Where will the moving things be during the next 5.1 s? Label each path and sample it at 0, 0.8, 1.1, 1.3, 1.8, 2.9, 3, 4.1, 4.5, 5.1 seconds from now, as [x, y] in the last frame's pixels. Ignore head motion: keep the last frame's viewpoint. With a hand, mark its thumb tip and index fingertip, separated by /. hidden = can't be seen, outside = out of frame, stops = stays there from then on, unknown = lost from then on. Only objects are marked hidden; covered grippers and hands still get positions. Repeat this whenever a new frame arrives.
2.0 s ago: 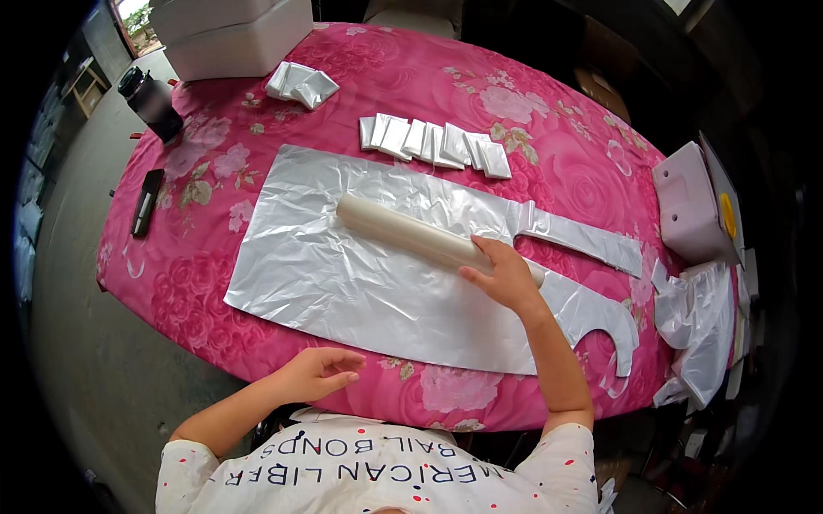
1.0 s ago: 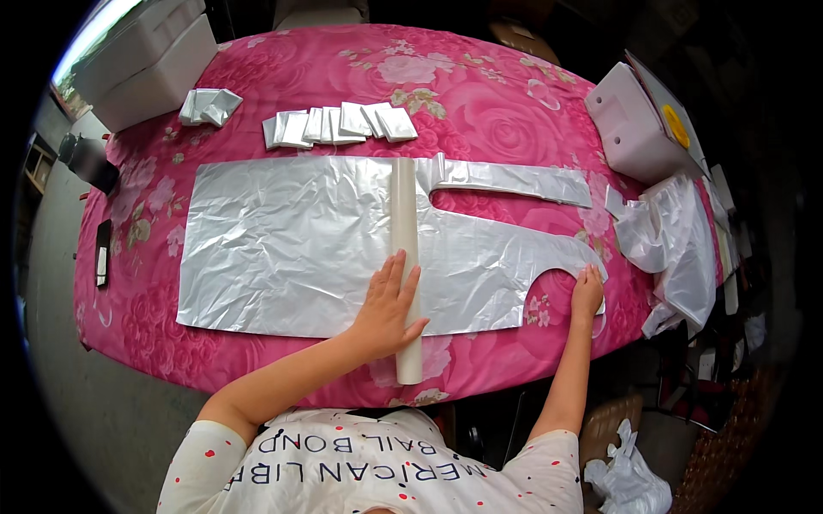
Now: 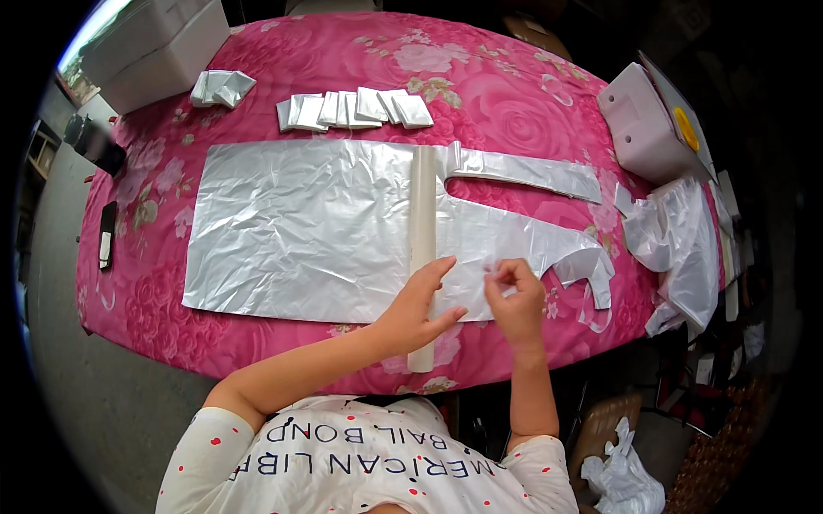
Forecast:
white plastic tube: [422, 254] [431, 260] [429, 261] [424, 261] [425, 262] [428, 261] [426, 259] [238, 229] [232, 230] [302, 244]
thin translucent plastic apron: [373, 231] [354, 228] [344, 226] [340, 227] [338, 227] [309, 221] [308, 220] [240, 210] [232, 212] [312, 217]
left hand: [462, 316]/[453, 259] [346, 264]/[354, 231] [410, 280]/[412, 241] [408, 285]/[410, 243] [409, 287]/[410, 242] [395, 217]/[390, 188] [401, 201]/[397, 179] [226, 312]/[200, 284] [241, 336]/[198, 298] [256, 364]/[302, 339]
right hand: [490, 277]/[498, 274] [421, 353]/[441, 344] [417, 354]/[437, 347] [413, 280]/[436, 285] [519, 146]/[506, 134] [377, 297]/[380, 251] [391, 300]/[396, 255] [225, 271]/[211, 244] [208, 236]/[242, 197] [272, 214]/[286, 202]

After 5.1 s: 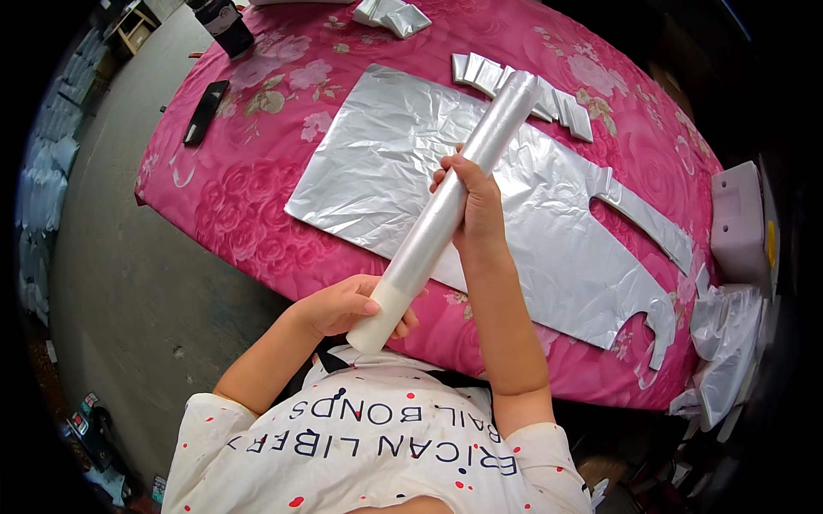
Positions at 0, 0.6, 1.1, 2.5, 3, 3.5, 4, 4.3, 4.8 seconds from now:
white plastic tube: [450, 199] [406, 276] [394, 289] [488, 252] [537, 238] [501, 269] [540, 175] stops
thin translucent plastic apron: [465, 177] [445, 245] [433, 258] [520, 221] [506, 223] [503, 235] [489, 276] [485, 298] [487, 299]
left hand: [379, 307]/[418, 293] [374, 326]/[374, 328] [365, 338]/[369, 333] [450, 336]/[489, 294] [471, 346]/[495, 296] [469, 351]/[491, 295] [438, 340]/[463, 328] [448, 333]/[469, 325] [474, 285]/[497, 254]
right hand: [450, 159]/[453, 153] [519, 171]/[517, 173] [486, 205]/[492, 216] [580, 147]/[576, 150] [546, 260]/[556, 230] [519, 283]/[518, 253] [525, 250]/[512, 222] [510, 294]/[495, 267] [516, 277]/[511, 264]

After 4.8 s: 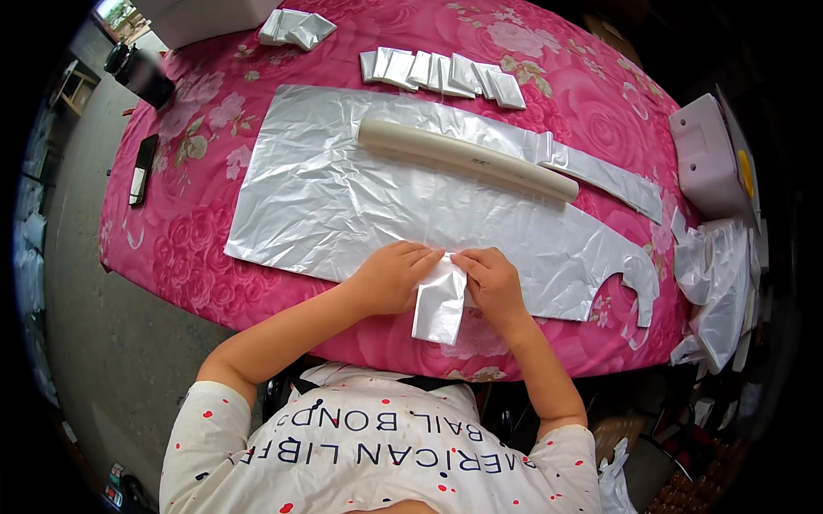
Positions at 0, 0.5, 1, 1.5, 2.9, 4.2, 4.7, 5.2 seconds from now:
thin translucent plastic apron: [440, 298] [455, 216] [454, 213] [451, 233] [449, 244] [312, 341] [387, 216] [517, 98]
left hand: [423, 286]/[440, 251] [443, 292]/[448, 238] [435, 273]/[444, 231] [426, 273]/[443, 252] [462, 275]/[447, 210] [319, 356]/[330, 358] [325, 256]/[319, 226] [379, 75]/[352, 70]
right hand: [466, 270]/[457, 257] [460, 243]/[468, 234] [461, 245]/[456, 213] [468, 249]/[451, 234] [457, 239]/[459, 252] [305, 352]/[299, 309] [404, 210]/[404, 199] [516, 92]/[531, 96]

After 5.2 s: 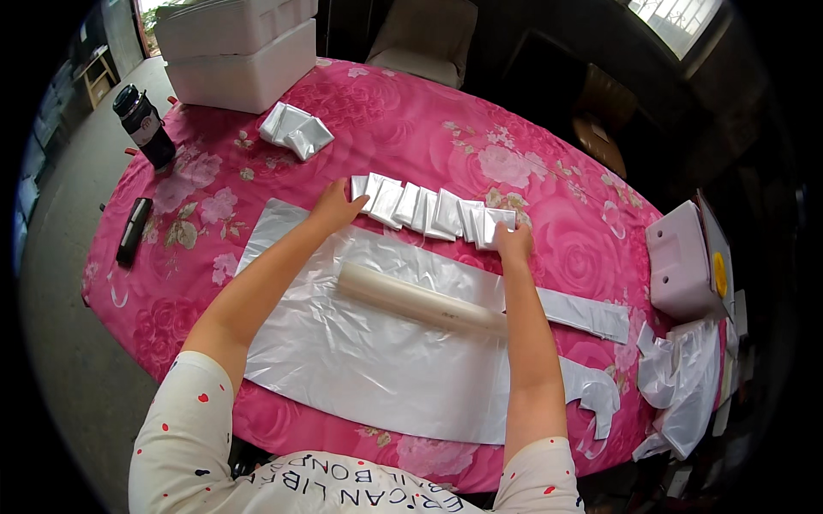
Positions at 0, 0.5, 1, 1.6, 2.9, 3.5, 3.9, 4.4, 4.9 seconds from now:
white plastic tube: [440, 307] [440, 307] [440, 307] [440, 307] [440, 307] [440, 307] [455, 303] [412, 373] [453, 390]
thin translucent plastic apron: [399, 338] [399, 338] [399, 338] [399, 338] [399, 338] [399, 338] [399, 338] [399, 338] [415, 318]
bunch of folded plastic packets: [427, 211] [420, 206] [394, 339] [401, 341] [288, 120] stops
left hand: [368, 196]/[344, 183] [423, 192]/[400, 195] [398, 356]/[385, 297] [391, 359]/[391, 321] [312, 132]/[299, 113] [317, 175]/[303, 144] [331, 329]/[329, 291] [405, 404]/[402, 353] [441, 431]/[461, 391]
right hand: [498, 221]/[512, 224] [416, 200]/[427, 206] [388, 354]/[415, 302] [381, 358]/[383, 333] [370, 361]/[377, 326] [379, 360]/[384, 330] [483, 325]/[495, 297] [427, 408]/[444, 378] [594, 392]/[603, 383]

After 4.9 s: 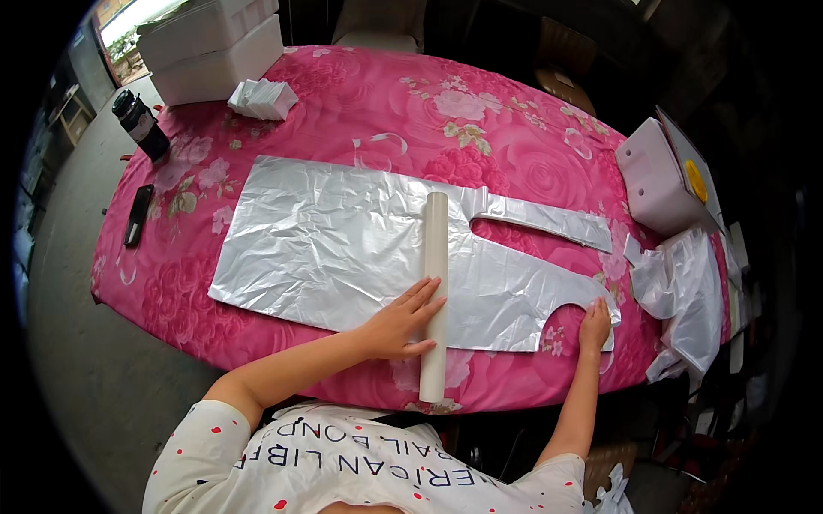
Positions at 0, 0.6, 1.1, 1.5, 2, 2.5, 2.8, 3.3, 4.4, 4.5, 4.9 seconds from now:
white plastic tube: [435, 296] [442, 296] [442, 296] [442, 296] [442, 296] [447, 301] [449, 304] [445, 302] [451, 305] [451, 305] [445, 304]
thin translucent plastic apron: [399, 254] [397, 259] [391, 256] [384, 258] [374, 254] [361, 254] [352, 251] [357, 251] [350, 242] [344, 243] [341, 246]
left hand: [432, 341]/[443, 295] [455, 320]/[460, 308] [418, 308]/[415, 311] [415, 326]/[412, 328] [357, 287]/[355, 293] [259, 247]/[264, 230] [423, 302]/[433, 269] [429, 306]/[433, 272] [428, 299]/[437, 263] [431, 292]/[437, 256] [411, 199]/[432, 217]
right hand: [589, 305]/[597, 297] [467, 317]/[475, 307] [482, 309]/[505, 290] [558, 306]/[556, 302] [442, 373]/[461, 380] [428, 383]/[447, 387] [429, 387]/[451, 394] [456, 226]/[454, 246] [291, 302]/[286, 267] [315, 296]/[310, 262] [453, 300]/[452, 269]

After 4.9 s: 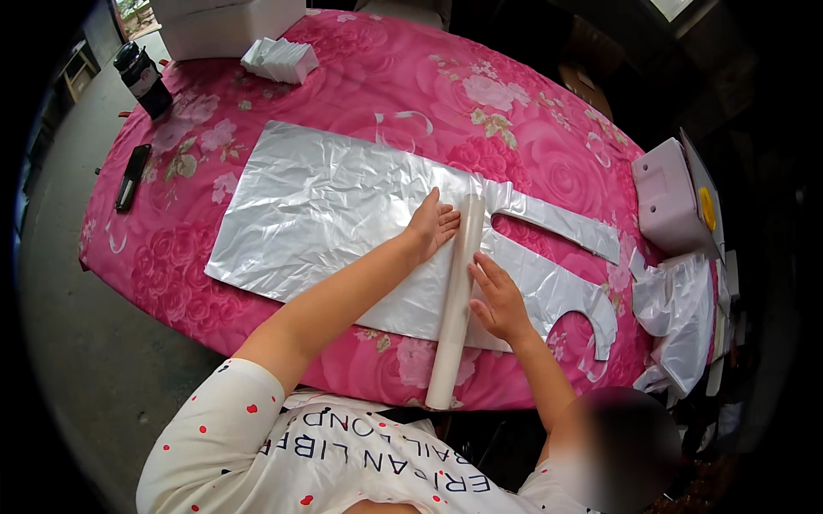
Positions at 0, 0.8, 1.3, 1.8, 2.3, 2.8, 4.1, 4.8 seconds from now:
white plastic tube: [458, 299] [263, 241] [280, 218] [362, 230] [356, 269] [313, 335] [358, 265] [440, 230]
thin translucent plastic apron: [354, 226] [271, 209] [288, 185] [382, 187] [388, 226] [342, 299] [402, 256] [394, 260]
left hand: [434, 185]/[451, 205] [236, 300]/[224, 278] [272, 319]/[241, 271] [300, 291]/[353, 299] [323, 314]/[333, 312] [292, 380]/[294, 372] [354, 345]/[380, 307] [370, 371]/[390, 317]
right hand: [468, 297]/[470, 264] [258, 247]/[249, 215] [262, 213]/[300, 181] [362, 201]/[358, 188] [359, 236]/[366, 222] [399, 235]/[402, 240] [450, 201]/[457, 207] [477, 289]/[483, 255]

